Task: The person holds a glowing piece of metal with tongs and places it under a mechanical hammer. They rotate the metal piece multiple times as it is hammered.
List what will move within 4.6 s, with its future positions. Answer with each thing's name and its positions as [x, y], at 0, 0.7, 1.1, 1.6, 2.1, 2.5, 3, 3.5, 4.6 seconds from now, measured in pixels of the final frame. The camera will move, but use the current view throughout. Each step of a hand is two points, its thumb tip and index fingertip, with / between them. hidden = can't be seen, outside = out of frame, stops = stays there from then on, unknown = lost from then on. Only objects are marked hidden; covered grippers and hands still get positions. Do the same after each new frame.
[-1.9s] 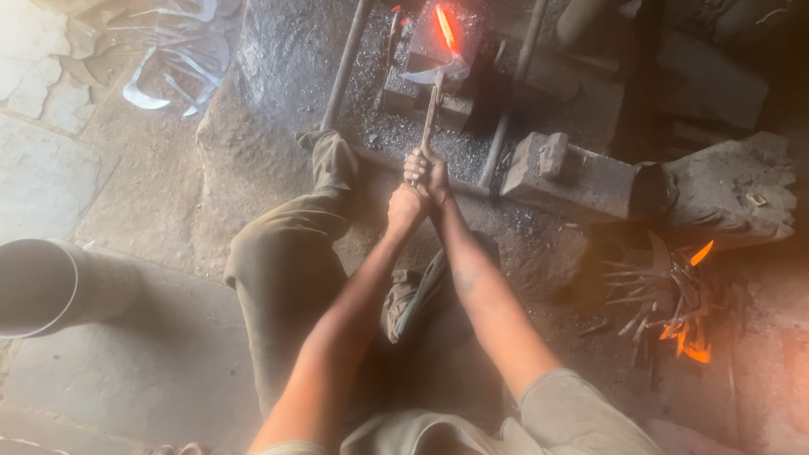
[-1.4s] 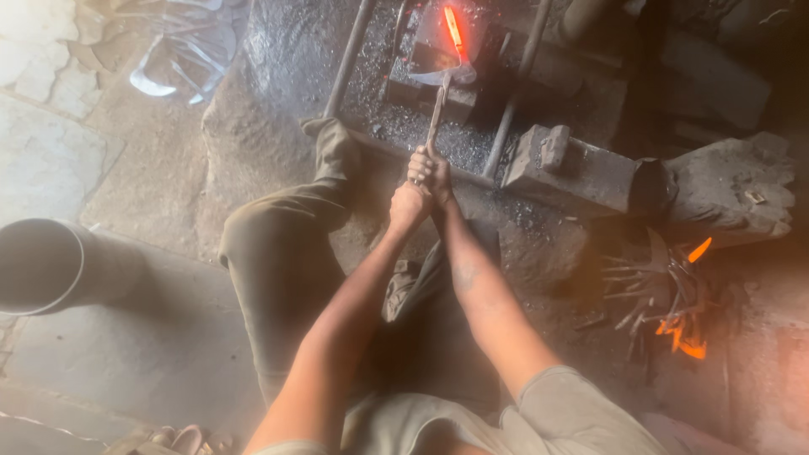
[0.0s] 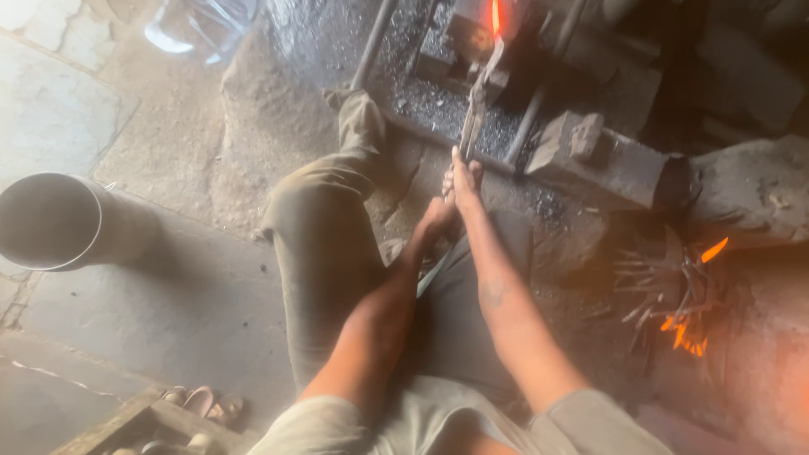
long metal tongs: [471, 126] [470, 103] [471, 106] [465, 119] [469, 120] [469, 114] [470, 118] [469, 112] [467, 119]
sickle blade with glowing tang: [498, 40] [500, 44] [503, 46] [492, 31] [502, 60] [495, 26] [503, 58] [496, 24] [493, 28]
left hand: [454, 186]/[459, 217] [455, 173]/[448, 184] [452, 175]/[446, 187] [453, 197]/[452, 204] [450, 184]/[440, 194] [453, 180]/[455, 196] [453, 181]/[444, 189] [449, 176]/[452, 204] [454, 203]/[455, 206]
right hand: [453, 148]/[455, 169] [467, 128]/[461, 138] [466, 126]/[458, 141] [452, 140]/[452, 160] [463, 135]/[458, 151] [452, 134]/[453, 155] [466, 133]/[462, 150] [450, 134]/[452, 153] [451, 140]/[453, 158]

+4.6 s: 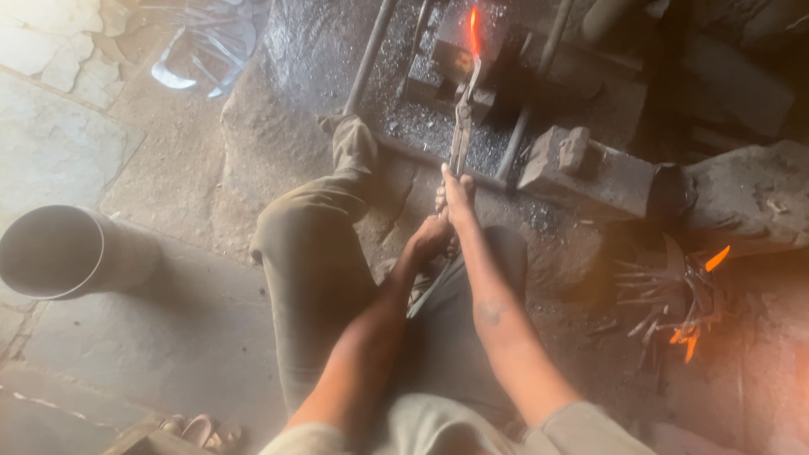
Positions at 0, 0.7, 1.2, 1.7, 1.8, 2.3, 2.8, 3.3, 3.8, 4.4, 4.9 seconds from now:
sickle blade with glowing tang: [477, 59] [484, 79] [475, 66] [483, 79] [485, 65] [490, 66] [484, 70] [478, 70] [481, 87] [486, 73] [486, 83]
left hand: [452, 226]/[454, 229] [443, 207]/[437, 220] [449, 205]/[454, 229] [442, 204]/[435, 216] [446, 201]/[447, 224] [451, 203]/[452, 220] [443, 200]/[441, 217] [452, 210]/[458, 233] [437, 215]/[433, 230] [449, 211]/[451, 237] [443, 210]/[444, 228]

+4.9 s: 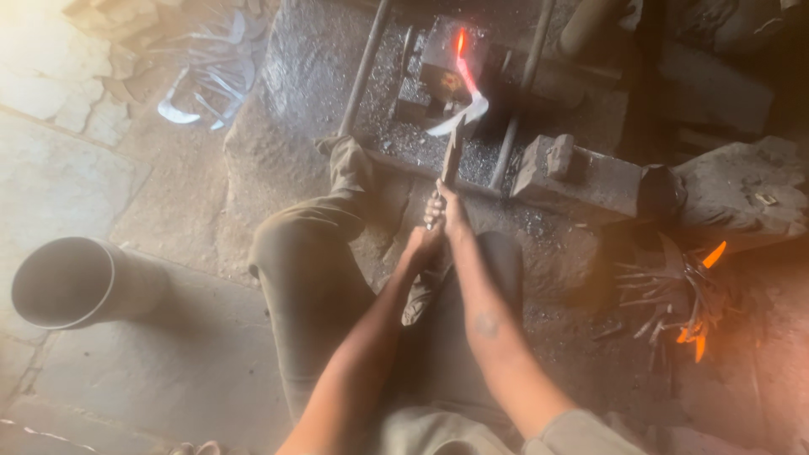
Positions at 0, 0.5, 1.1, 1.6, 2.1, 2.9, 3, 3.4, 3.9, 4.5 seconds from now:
sickle blade with glowing tang: [475, 96] [473, 87] [479, 95] [472, 83] [476, 92] [476, 98] [477, 99] [469, 86] [471, 109] [470, 80]

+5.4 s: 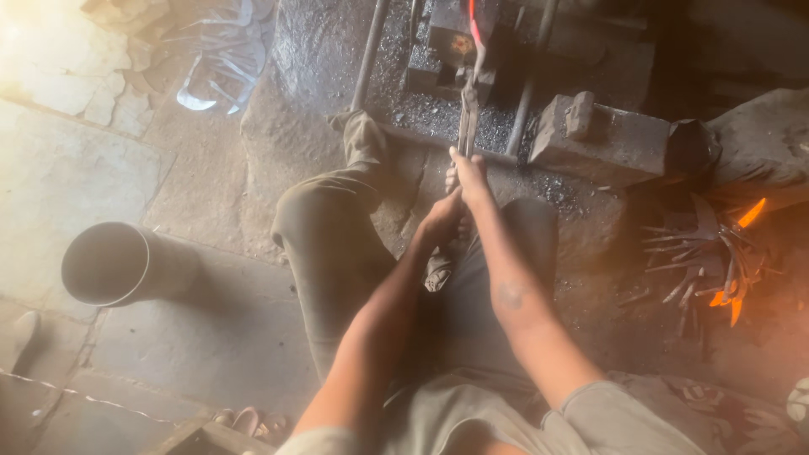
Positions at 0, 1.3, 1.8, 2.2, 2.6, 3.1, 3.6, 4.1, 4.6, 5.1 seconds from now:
long metal tongs: [466, 130] [464, 134] [460, 136] [461, 149] [453, 153] [330, 96] [485, 129] [634, 230] [616, 224] [577, 188]
sickle blade with glowing tang: [479, 45] [473, 45] [480, 74] [469, 66] [458, 72] hidden hidden hidden hidden hidden
sickle blade with thick glowing tang: hidden hidden hidden [605, 135] [605, 135] [605, 135] [605, 135] [605, 135] [605, 135] [588, 101]
left hand: [457, 189]/[464, 210] [456, 188]/[461, 213] [451, 200]/[445, 212] [457, 204]/[456, 228] [456, 214]/[450, 230] [443, 246]/[434, 246] [443, 225]/[436, 230] [462, 217]/[441, 225] [470, 216]/[442, 228] [522, 225]/[516, 223]
right hand: [452, 150]/[456, 163] [448, 154]/[451, 169] [455, 154]/[455, 171] [447, 169]/[450, 182] [443, 173]/[444, 185] [342, 129]/[347, 131] [489, 152]/[489, 151] [623, 246]/[626, 243] [603, 239]/[605, 242] [563, 191]/[564, 206]

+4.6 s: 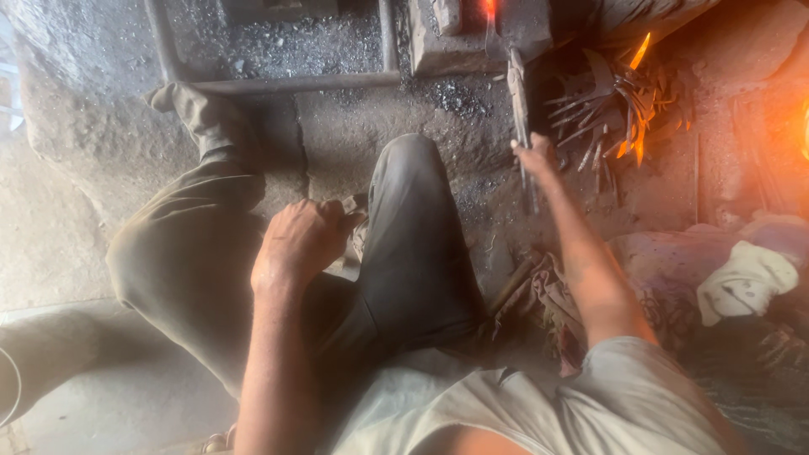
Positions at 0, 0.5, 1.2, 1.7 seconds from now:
long metal tongs: [522, 124] [472, 105] [299, 37] [290, 24]
sickle blade with thick glowing tang: [490, 23] outside outside outside
left hand: [362, 212]/[336, 233] [424, 192]/[418, 189] [338, 106]/[357, 140] [332, 94]/[351, 127]
right hand: [514, 144]/[517, 146] [460, 113]/[465, 129] [304, 70]/[318, 88] [299, 59]/[308, 74]

